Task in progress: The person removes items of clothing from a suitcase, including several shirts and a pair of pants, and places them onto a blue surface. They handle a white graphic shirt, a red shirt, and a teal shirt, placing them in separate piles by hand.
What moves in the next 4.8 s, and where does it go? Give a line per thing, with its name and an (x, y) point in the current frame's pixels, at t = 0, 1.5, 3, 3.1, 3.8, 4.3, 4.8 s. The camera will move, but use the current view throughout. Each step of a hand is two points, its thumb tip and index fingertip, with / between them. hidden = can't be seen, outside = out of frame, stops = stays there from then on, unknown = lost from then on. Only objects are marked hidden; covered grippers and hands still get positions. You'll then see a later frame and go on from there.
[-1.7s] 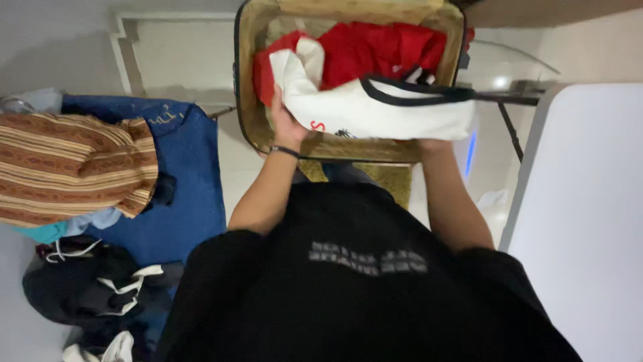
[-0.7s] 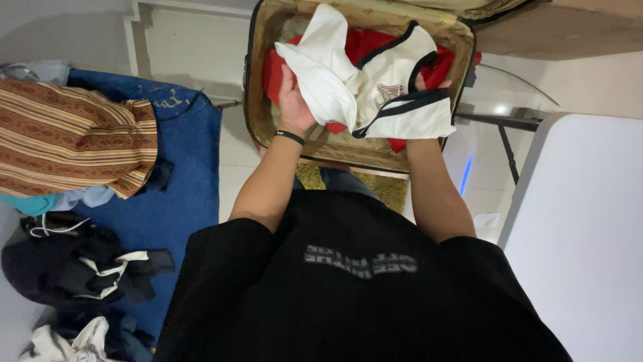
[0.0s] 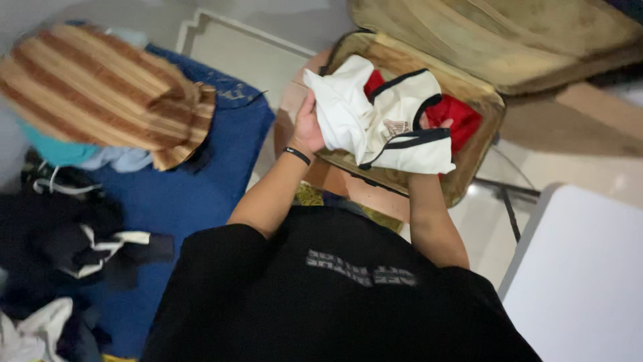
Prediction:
white shirt with black trim: (380, 119) (207, 148) (15, 327) (41, 310) (68, 303) (52, 317) (27, 323)
left hand: (309, 88)/(342, 84) (72, 246)/(87, 214) outside outside outside outside (113, 284)/(110, 274)
right hand: (454, 120)/(418, 102) (165, 119)/(139, 148) outside outside outside (46, 355)/(5, 355) (155, 265)/(137, 248)

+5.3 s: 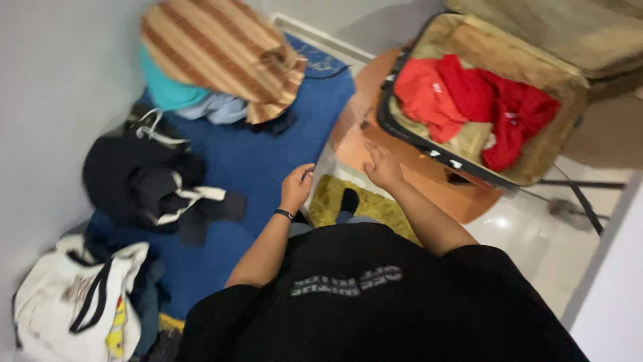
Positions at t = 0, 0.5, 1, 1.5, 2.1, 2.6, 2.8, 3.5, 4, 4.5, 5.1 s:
coral red shirt: (427, 98) (427, 98) (427, 98) (434, 87) (455, 83) (465, 103) (485, 90) (516, 96) (522, 82) (479, 99) (486, 102)
left hand: (311, 173)/(312, 164) (363, 140)/(368, 131) (429, 106)/(431, 96) (441, 104)/(445, 98) (468, 108)/(463, 108) (440, 83)/(451, 92) (429, 85)/(438, 89) (440, 54)/(444, 56) (416, 51)/(431, 43) (451, 61)/(469, 61) (456, 67)/(433, 73)
right hand: (366, 163)/(368, 143) (417, 149)/(427, 130) (428, 143)/(438, 131) (453, 133)/(458, 124) (477, 131)/(473, 131) (512, 103)/(501, 99) (563, 96)/(549, 88) (589, 112)/(573, 100) (613, 130)/(612, 108) (508, 121)/(513, 116) (550, 84)/(536, 71)

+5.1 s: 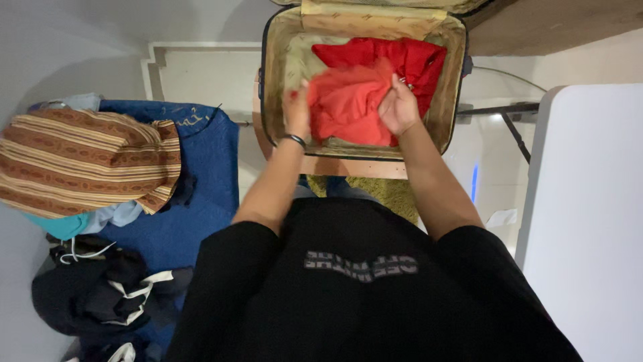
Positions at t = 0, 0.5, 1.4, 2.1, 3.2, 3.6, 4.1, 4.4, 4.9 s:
coral red shirt: (350, 106) (365, 92) (368, 76) (314, 108) (225, 205) (205, 238) (160, 320) outside outside
left hand: (305, 81)/(295, 84) (315, 95)/(303, 73) (273, 77)/(271, 74) (157, 132)/(190, 109) (149, 275)/(166, 254) (185, 312)/(186, 301) outside outside outside
right hand: (393, 76)/(375, 66) (419, 75)/(426, 65) (467, 65)/(468, 69) (387, 70)/(361, 58) (177, 194)/(165, 202) (116, 253)/(112, 265) outside outside outside

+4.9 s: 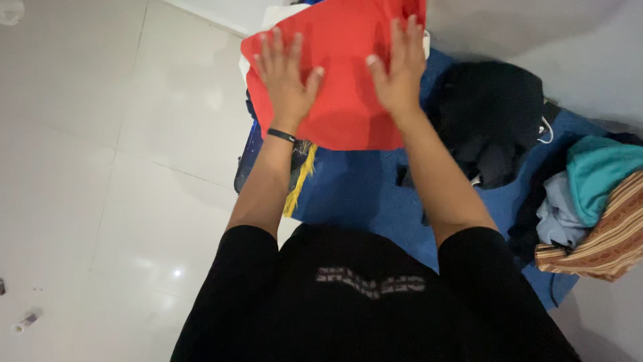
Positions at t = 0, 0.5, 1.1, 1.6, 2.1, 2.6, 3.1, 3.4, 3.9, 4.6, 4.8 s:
coral red shirt: (340, 75) (338, 76) (334, 70) (328, 61) (341, 35) stops
left hand: (319, 70)/(297, 37) (336, 75)/(318, 42) (338, 76)/(321, 43) (372, 105)/(360, 71) (445, 210)/(458, 184) (497, 309)/(519, 293) (515, 341)/(537, 332) (537, 361)/(559, 359) outside outside outside
right hand: (372, 58)/(399, 21) (351, 74)/(376, 33) (364, 83)/(386, 45) (405, 130)/(425, 100) (475, 229)/(501, 212) (516, 327)/(541, 324) outside outside outside outside outside

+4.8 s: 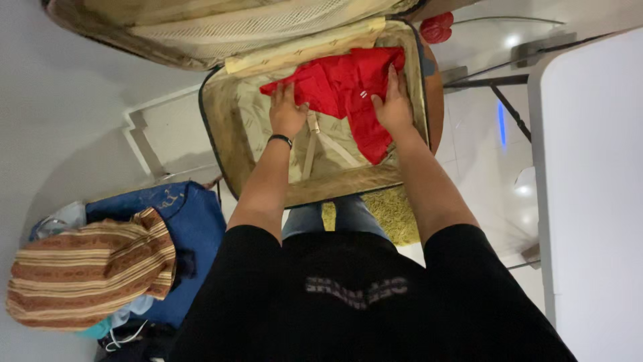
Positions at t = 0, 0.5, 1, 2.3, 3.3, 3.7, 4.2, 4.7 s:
red shirt with white lettering: (350, 93) (346, 100) (319, 100) (321, 146) (293, 156) (291, 146) (289, 144) (229, 197)
left hand: (306, 104)/(290, 81) (294, 104)/(291, 96) (191, 126)/(199, 106) (282, 152)/(311, 139) (211, 169)/(244, 142) (224, 162)/(230, 148) (205, 175)/(204, 162) (184, 253)/(138, 238)
right hand: (374, 98)/(394, 65) (383, 99)/(382, 99) (439, 66)/(402, 53) (368, 137)/(359, 137) (362, 159)/(366, 126) (347, 129)/(336, 122) (379, 111)/(358, 103) (303, 137)/(287, 135)

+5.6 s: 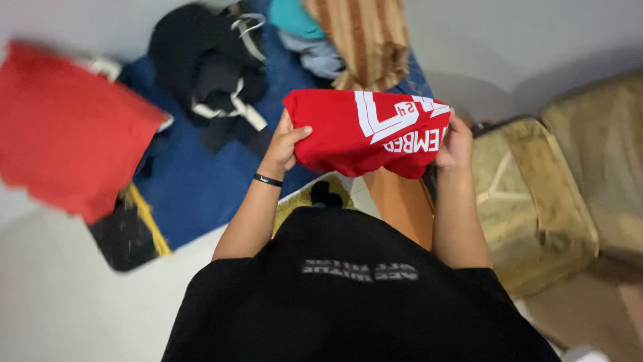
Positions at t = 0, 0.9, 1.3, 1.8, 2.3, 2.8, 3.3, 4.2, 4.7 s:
coral red shirt: (75, 131) (75, 131) (75, 131) (75, 131) (75, 131) (108, 202) (17, 190) (97, 228) (88, 220)
red shirt with white lettering: (367, 131) (232, 182) (150, 211) (29, 187) (35, 139) (65, 132) outside (26, 208) (28, 195)
bundle of white graphic and dark clothes: hidden hidden hidden hidden hidden hidden (26, 155) (55, 139) (40, 139)
left hand: (310, 132)/(305, 99) (174, 210)/(159, 191) (88, 244)/(75, 228) outside outside (43, 176)/(15, 185) (63, 172)/(14, 157) outside/(3, 156) outside
right hand: (450, 112)/(437, 108) (279, 120)/(267, 125) (181, 143)/(171, 149) (63, 104)/(50, 111) (86, 56)/(93, 49) (133, 103)/(145, 98) (37, 133)/(26, 104) (80, 87)/(86, 84) (62, 112)/(79, 96)

